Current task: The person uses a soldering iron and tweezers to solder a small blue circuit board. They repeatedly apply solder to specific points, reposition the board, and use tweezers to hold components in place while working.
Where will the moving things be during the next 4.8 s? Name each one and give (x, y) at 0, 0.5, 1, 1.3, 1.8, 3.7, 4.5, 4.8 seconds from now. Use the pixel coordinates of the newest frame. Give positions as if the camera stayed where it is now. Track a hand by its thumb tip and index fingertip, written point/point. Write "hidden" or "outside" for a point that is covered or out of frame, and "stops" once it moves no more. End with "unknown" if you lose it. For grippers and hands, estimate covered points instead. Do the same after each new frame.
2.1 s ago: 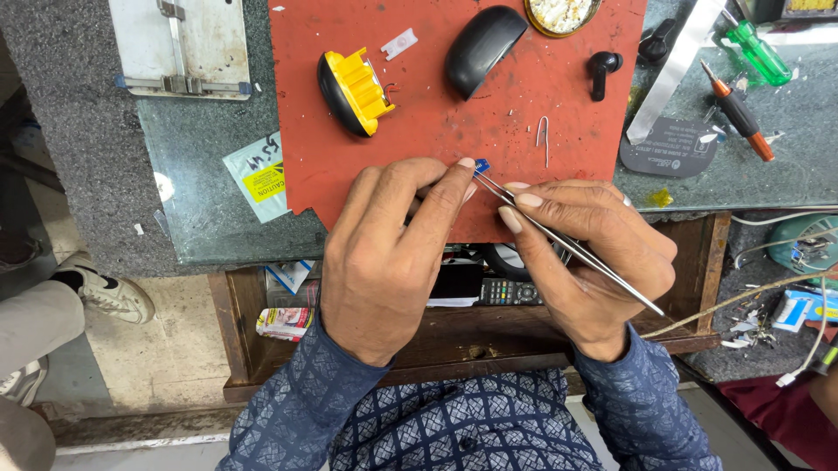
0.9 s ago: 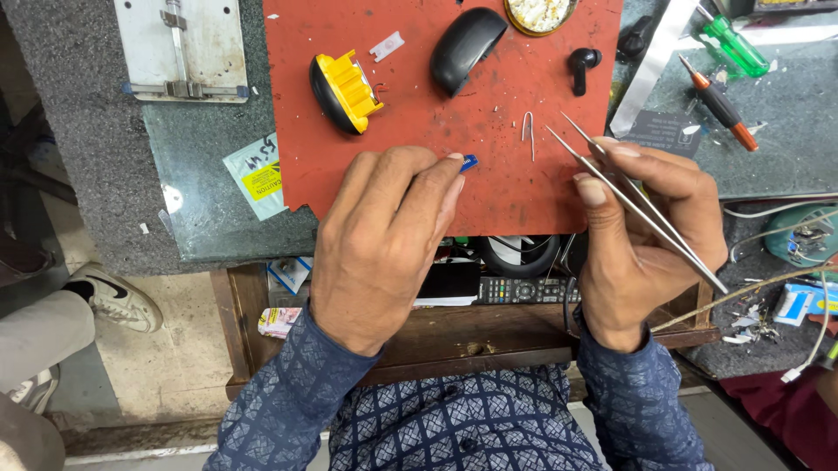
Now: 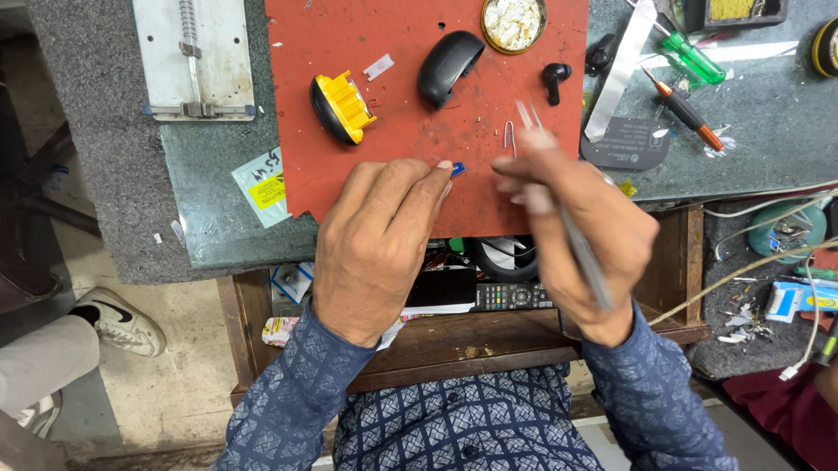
small blue circuit board: (457, 169) (457, 171) (457, 174) (456, 171) hidden hidden (422, 156) (421, 158)
metal tweezers: (568, 216) (507, 196) (513, 190) (512, 186) (509, 183) (607, 180) (666, 156) (701, 207)
left hand: (439, 198)/(443, 166) (432, 203)/(442, 166) (432, 205)/(444, 166) (446, 195)/(444, 165) (444, 191)/(441, 163) (471, 401)/(507, 462) (407, 168)/(403, 161) (412, 168)/(403, 158)
right hand: (529, 187)/(527, 147) (466, 176)/(465, 155) (466, 179)/(468, 154) (471, 173)/(470, 151) (468, 170)/(470, 153) (568, 123)/(557, 104) (641, 89)/(675, 54) (609, 164)/(627, 137)

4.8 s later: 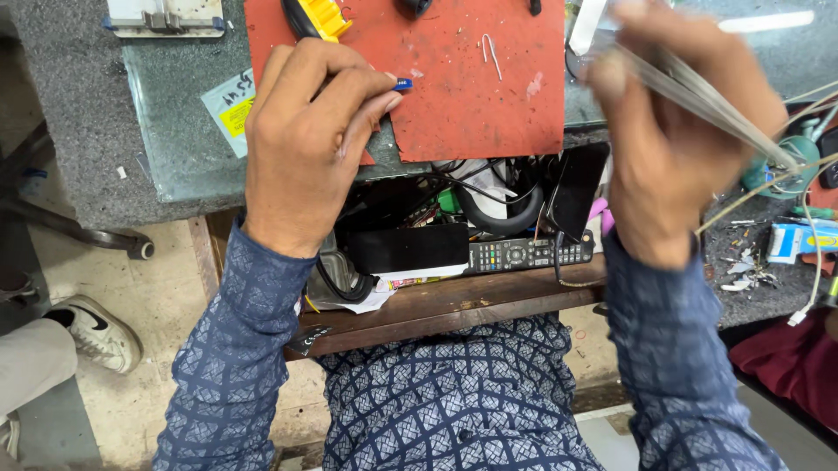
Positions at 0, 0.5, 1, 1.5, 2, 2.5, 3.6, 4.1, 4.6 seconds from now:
metal tweezers: (694, 98) (516, 199) (498, 190) (496, 186) (497, 185) (498, 185) (497, 184) (516, 191) (591, 112)
left hand: (394, 98)/(382, 80) (392, 101)/(382, 74) (392, 100)/(381, 78) (393, 101)/(382, 78) (394, 101)/(381, 78) (393, 102)/(381, 78) (394, 103)/(383, 77) (397, 105)/(387, 63) (397, 101)/(379, 69)
right hand: (596, 66)/(612, 36) (508, 202)/(493, 189) (494, 195)/(483, 182) (490, 188)/(479, 177) (490, 188)/(478, 176) (490, 187)/(477, 176) (492, 186)/(479, 177) (517, 195)/(507, 183) (571, 112)/(587, 97)

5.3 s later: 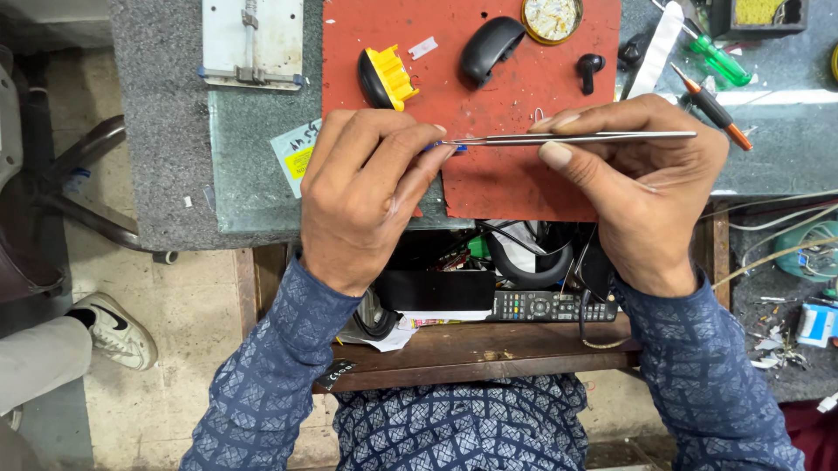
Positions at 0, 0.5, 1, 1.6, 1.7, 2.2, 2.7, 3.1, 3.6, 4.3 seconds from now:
small blue circuit board: (450, 148) (455, 149) (455, 149) (456, 148) (452, 147) (452, 147) (444, 153) (466, 128) (473, 124) (483, 133)
metal tweezers: (574, 137) (569, 142) (570, 142) (570, 140) (570, 139) (587, 143) (605, 138) (623, 124) (619, 125) (613, 136)
left hand: (442, 150)/(430, 133) (438, 149)/(434, 131) (438, 149)/(438, 131) (440, 150)/(438, 130) (441, 152)/(438, 126) (440, 164)/(444, 133) (442, 168)/(442, 133) (461, 143)/(467, 124) (491, 140)/(482, 88) (484, 153)/(495, 101)
right hand: (556, 144)/(574, 136) (551, 146)/(566, 135) (553, 150)/(569, 139) (552, 145)/(567, 138) (552, 143)/(570, 135) (566, 147)/(586, 132) (589, 140)/(615, 131) (624, 121)/(638, 117) (624, 121)/(630, 127) (614, 127)/(621, 133)

